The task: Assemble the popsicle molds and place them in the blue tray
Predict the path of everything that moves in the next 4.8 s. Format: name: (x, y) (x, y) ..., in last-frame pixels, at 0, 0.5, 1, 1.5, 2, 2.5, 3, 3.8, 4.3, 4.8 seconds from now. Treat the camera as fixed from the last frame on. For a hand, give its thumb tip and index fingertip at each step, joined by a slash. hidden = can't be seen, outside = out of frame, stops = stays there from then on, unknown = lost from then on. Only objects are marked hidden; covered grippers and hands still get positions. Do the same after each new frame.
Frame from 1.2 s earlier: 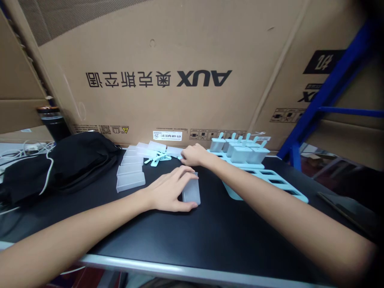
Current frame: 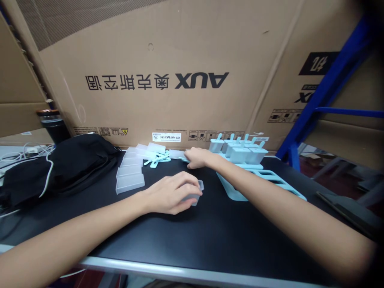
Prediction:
translucent popsicle mold cup: (193, 194) (190, 197) (182, 185) (182, 186) (182, 187) (182, 193) (184, 204) (184, 183) (192, 185) (194, 184)
light blue slotted mold lid: (185, 159) (198, 166) (195, 181) (189, 186) (189, 186) (189, 191) (191, 203) (189, 181) (192, 175) (194, 174)
light blue popsicle stick: hidden hidden hidden hidden hidden hidden hidden (208, 149) (205, 162) (194, 171)
left hand: (194, 201)/(200, 194) (188, 205)/(201, 193) (186, 191)/(188, 176) (193, 192)/(194, 181) (192, 192)/(195, 186) (191, 199)/(194, 190) (192, 212)/(195, 198) (195, 195)/(188, 175) (191, 188)/(183, 174) (190, 188)/(184, 173)
right hand: (192, 167)/(188, 161) (204, 164)/(200, 165) (201, 178)/(194, 177) (194, 182)/(191, 180) (192, 185)/(191, 180) (198, 191)/(193, 185) (170, 167)/(170, 167) (217, 149)/(215, 148) (212, 160)/(216, 147) (202, 170)/(202, 159)

